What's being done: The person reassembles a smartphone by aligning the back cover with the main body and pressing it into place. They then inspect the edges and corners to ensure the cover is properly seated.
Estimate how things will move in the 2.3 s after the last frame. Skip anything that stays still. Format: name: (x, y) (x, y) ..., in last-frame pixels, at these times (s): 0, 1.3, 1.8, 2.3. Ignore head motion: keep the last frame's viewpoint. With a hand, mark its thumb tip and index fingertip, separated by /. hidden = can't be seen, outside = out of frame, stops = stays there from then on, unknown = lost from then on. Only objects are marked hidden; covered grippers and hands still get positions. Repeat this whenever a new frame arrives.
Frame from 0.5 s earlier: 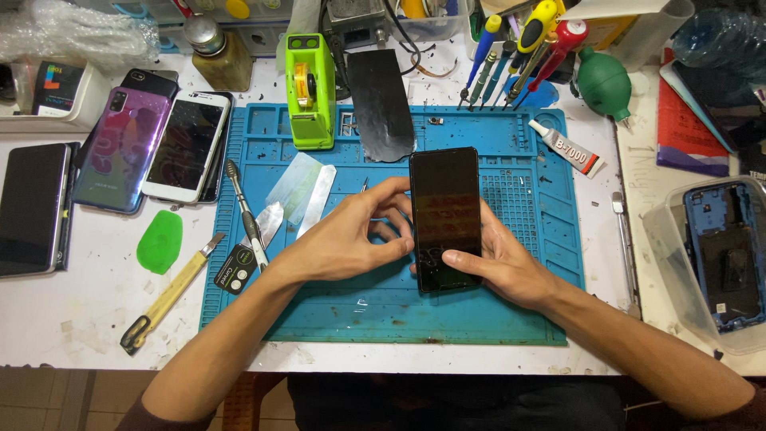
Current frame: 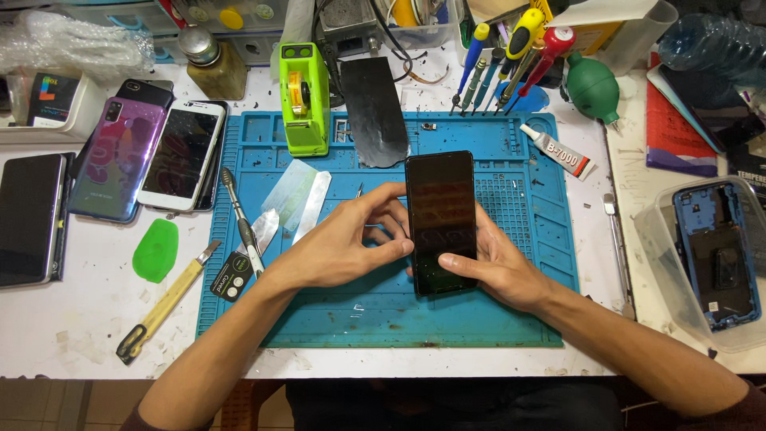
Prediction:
black smartphone: (442, 223) (451, 217) (453, 218) (464, 214)
left hand: (408, 247)/(423, 192) (417, 234)/(417, 249) (417, 239)/(418, 254) (418, 248)/(420, 263)
right hand: (436, 265)/(430, 196) (448, 254)/(444, 197) (449, 257)/(446, 199) (450, 253)/(452, 194)

